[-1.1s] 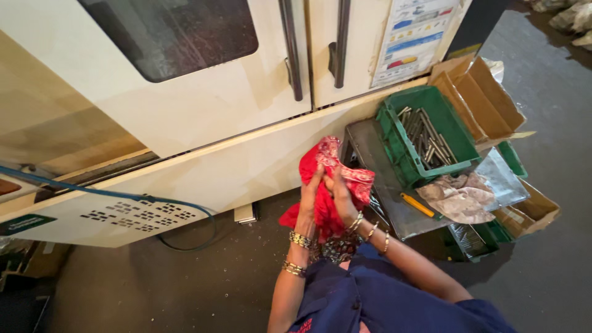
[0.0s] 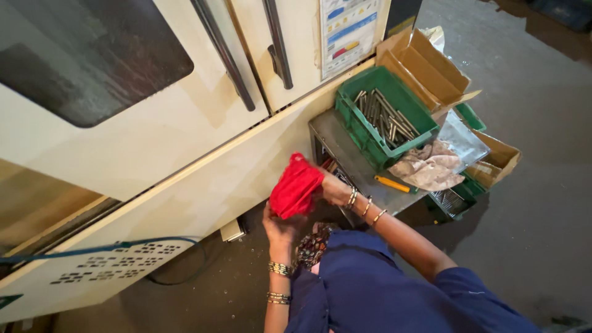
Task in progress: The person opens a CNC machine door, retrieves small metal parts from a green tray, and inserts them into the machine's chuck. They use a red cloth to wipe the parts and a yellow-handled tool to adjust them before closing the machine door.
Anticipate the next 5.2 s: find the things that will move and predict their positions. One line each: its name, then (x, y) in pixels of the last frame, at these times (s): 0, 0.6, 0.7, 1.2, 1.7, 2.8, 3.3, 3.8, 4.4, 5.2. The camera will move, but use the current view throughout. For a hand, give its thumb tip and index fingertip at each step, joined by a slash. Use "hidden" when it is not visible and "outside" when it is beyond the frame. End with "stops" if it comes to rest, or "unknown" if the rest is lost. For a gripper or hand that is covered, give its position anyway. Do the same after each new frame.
red cloth: (295, 188) (304, 125) (331, 71) (351, 62) (357, 55) stops
small metal tube: hidden hidden hidden hidden hidden hidden hidden (395, 58) (382, 67) (382, 74)
left hand: (268, 203)/(278, 194) (269, 163)/(281, 160) (259, 159)/(270, 158) (224, 100)/(195, 97) (209, 36)/(181, 40) (213, 30)/(183, 31) (214, 33)/(184, 32) (216, 37)/(183, 37) (217, 38)/(184, 39) (220, 38)/(193, 35)
right hand: (306, 175)/(294, 166) (319, 136)/(317, 121) (343, 96)/(353, 73) (336, 79)/(352, 78) (372, 108)/(379, 108) (380, 121)/(388, 116) (374, 114)/(384, 116) (409, 48)/(405, 52) (401, 58)/(388, 58) (387, 70)/(389, 70)

